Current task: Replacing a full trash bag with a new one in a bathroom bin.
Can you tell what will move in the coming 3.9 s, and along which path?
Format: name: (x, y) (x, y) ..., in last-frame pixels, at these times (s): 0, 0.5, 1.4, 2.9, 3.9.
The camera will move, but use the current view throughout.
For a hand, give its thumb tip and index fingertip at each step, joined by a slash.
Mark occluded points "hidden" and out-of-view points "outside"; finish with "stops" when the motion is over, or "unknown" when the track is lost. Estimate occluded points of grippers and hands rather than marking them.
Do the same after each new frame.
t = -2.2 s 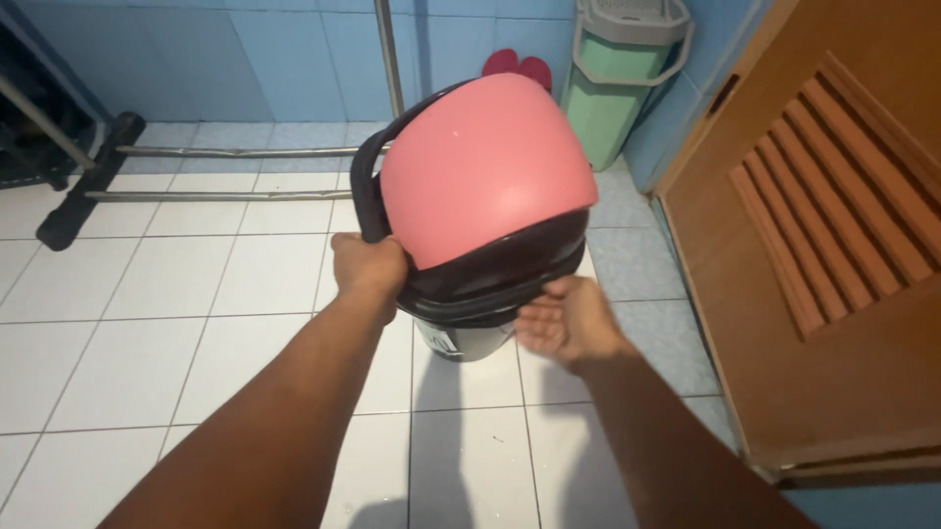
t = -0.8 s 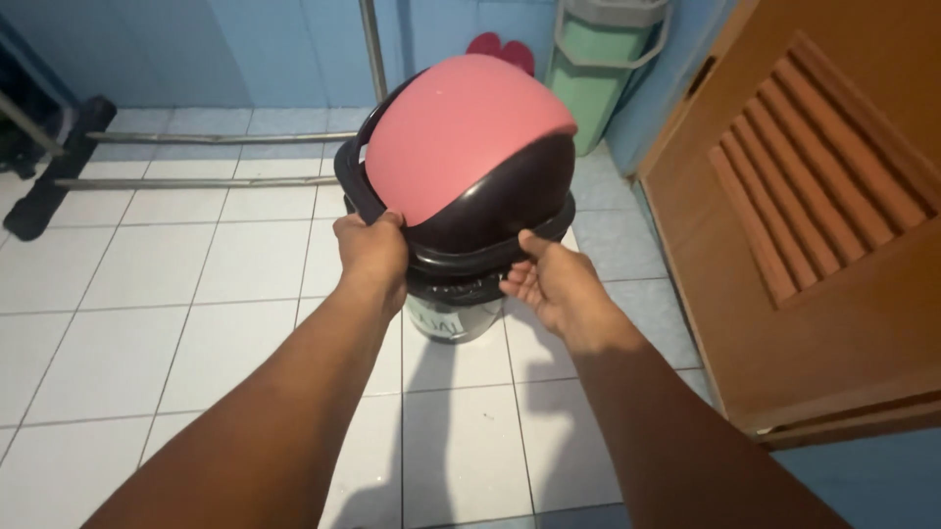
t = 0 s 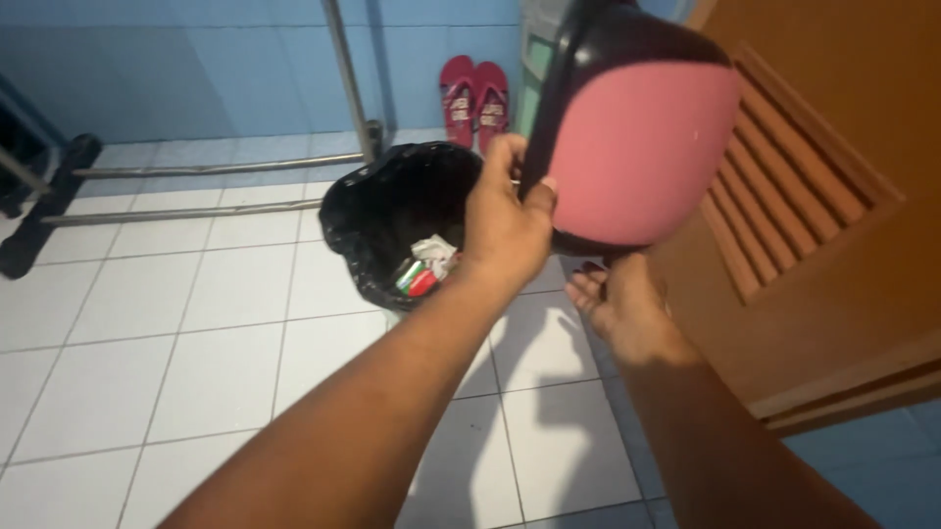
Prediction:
pink and black swing-top bin lid: (629, 132) (690, 255) (638, 336) (592, 361) (600, 369)
left hand: (552, 180)/(540, 155) (613, 274)/(627, 252) (585, 394)/(605, 389) (502, 349)/(481, 320) (418, 294)/(423, 308)
right hand: (620, 241)/(595, 251) (741, 258)/(688, 256) (659, 376)/(655, 372) (575, 436)/(600, 408) (520, 304)/(500, 319)

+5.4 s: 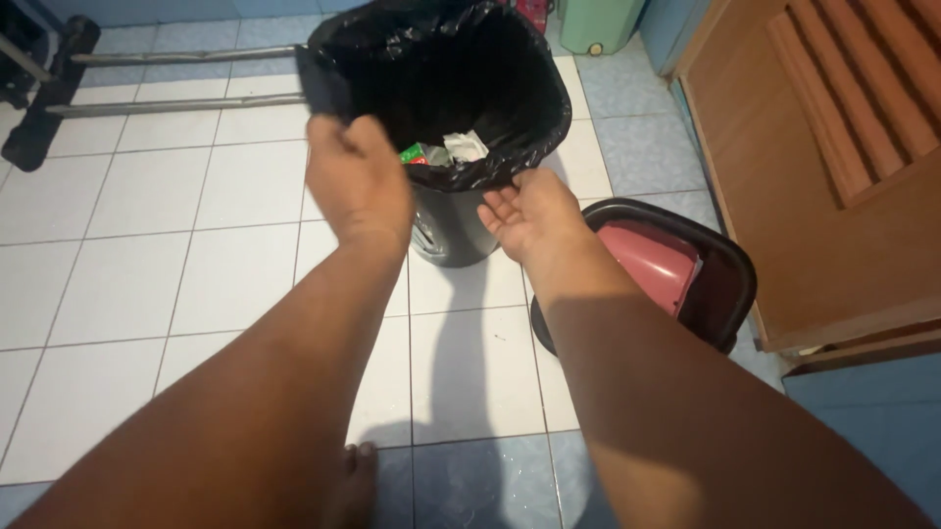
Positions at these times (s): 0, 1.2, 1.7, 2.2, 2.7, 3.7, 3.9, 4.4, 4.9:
black trash bag: (438, 91) (482, 70) (494, 86) (433, 41) (432, 40) (470, 35) (480, 30) (496, 20) (494, 58)
left hand: (356, 124)/(357, 135) (529, 111)/(494, 93) (517, 174)/(533, 145) (458, 96)/(458, 61) (455, 82)/(440, 50) (364, 5)/outside (389, 70)/outside (443, 65)/outside outside
right hand: (522, 173)/(505, 171) (548, 165)/(532, 161) (600, 84)/(604, 65) (472, 50)/(462, 25) (470, 23)/outside outside outside (532, 33)/(501, 5) (480, 59)/(477, 41)

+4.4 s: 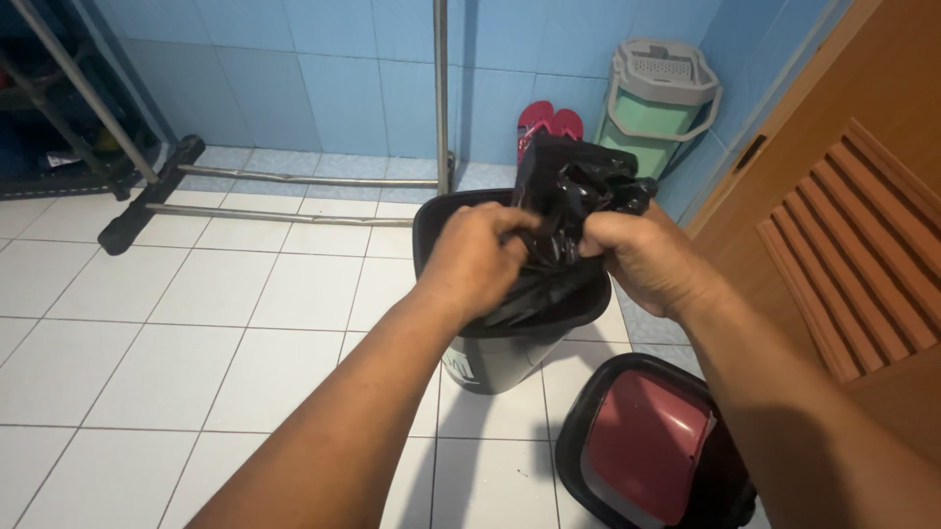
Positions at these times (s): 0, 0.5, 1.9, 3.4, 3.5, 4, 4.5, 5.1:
black trash bag: (559, 220) (555, 245) (526, 201) (496, 208) (500, 204) (528, 160) (631, 130) (663, 146)
left hand: (516, 245)/(533, 201) (547, 170)/(564, 175) (507, 184)/(492, 224) (473, 174)/(474, 169) (476, 159)/(481, 165) (527, 131)/(525, 118) (675, 31)/(661, 44) (781, 16)/outside
right hand: (591, 240)/(568, 218) (545, 245)/(541, 229) (591, 189)/(617, 168) (514, 250)/(518, 158) (504, 273)/(507, 169) (477, 271)/(521, 115) (576, 146)/(614, 94) (700, 45)/(682, 12)

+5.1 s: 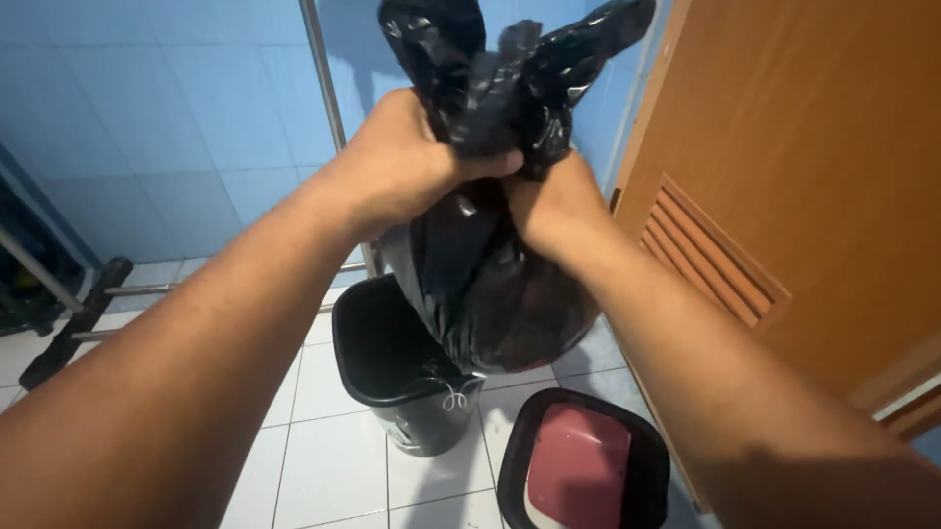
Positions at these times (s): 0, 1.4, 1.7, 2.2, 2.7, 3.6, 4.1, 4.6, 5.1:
black trash bag: (493, 235) (590, 247) (574, 208) outside hidden hidden hidden hidden hidden
left hand: (515, 164)/(501, 130) (605, 167)/(593, 156) (611, 121)/(606, 126) outside outside unknown
right hand: (506, 162)/(492, 140) (533, 143)/(588, 144) (550, 74)/(574, 84) outside unknown

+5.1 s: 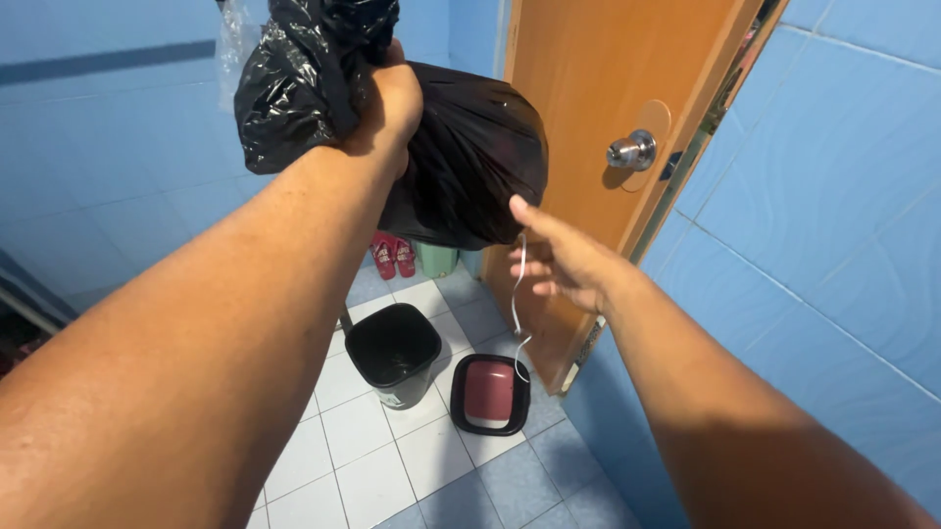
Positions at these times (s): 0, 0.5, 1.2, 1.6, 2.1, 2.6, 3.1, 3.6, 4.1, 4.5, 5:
black trash bag: (448, 144) (408, 179) (426, 240) (447, 269) (417, 245) (402, 244) (411, 232) (422, 235) (402, 250) (432, 292) (477, 320)
thin white tie string: (518, 312) (516, 265) (567, 269) (540, 248) (559, 243) (525, 286) (515, 282) (531, 267) (550, 252) (528, 241) (564, 256)
left hand: (388, 36)/(367, 53) (363, 77)/(338, 63) (406, 159)/(408, 141) (469, 209)/(477, 188) (408, 184)/(411, 162) (324, 165)/(308, 175) (323, 168)/(338, 189) (328, 174)/(334, 193) (340, 184)/(329, 191) (432, 210)/(445, 202) (500, 254)/(500, 242)
right hand: (518, 201)/(512, 229) (531, 256)/(534, 270) (568, 238)/(576, 251) (524, 171)/(515, 173) (571, 163)/(559, 158) (539, 274)/(539, 252) (519, 280)/(529, 276) (539, 257)/(538, 264) (561, 255)/(565, 267) (538, 247)/(539, 258) (547, 250)/(545, 256)

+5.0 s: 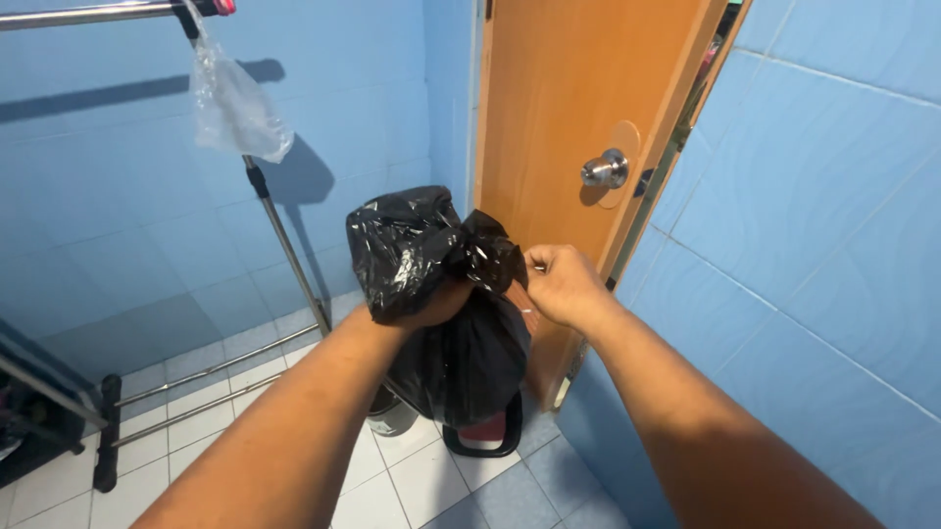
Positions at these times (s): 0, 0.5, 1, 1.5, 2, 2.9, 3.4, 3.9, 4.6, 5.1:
black trash bag: (453, 338) (513, 326) (521, 326) (542, 342) (571, 329) (609, 338) (547, 330) (499, 336) (466, 337) (469, 312)
thin white tie string: (535, 270) (578, 264) (610, 304) (624, 295) (649, 260) (657, 230) (611, 267) (604, 272) (524, 301) (501, 283)
left hand: (472, 272)/(471, 260) (530, 262)/(533, 239) (537, 262)/(542, 242) (573, 261)/(574, 238) (613, 253)/(601, 243) (635, 258)/(647, 272) (568, 248)/(555, 241) (537, 271)/(525, 249) (487, 253)/(470, 239) (471, 239)/(467, 271)
right hand: (520, 265)/(519, 271) (550, 262)/(553, 268) (605, 273)/(601, 278) (633, 256)/(617, 254) (649, 224)/(635, 215) (694, 220)/(677, 211) (628, 271)/(621, 274) (616, 271)/(610, 279) (556, 315)/(551, 318) (510, 318)/(508, 317)

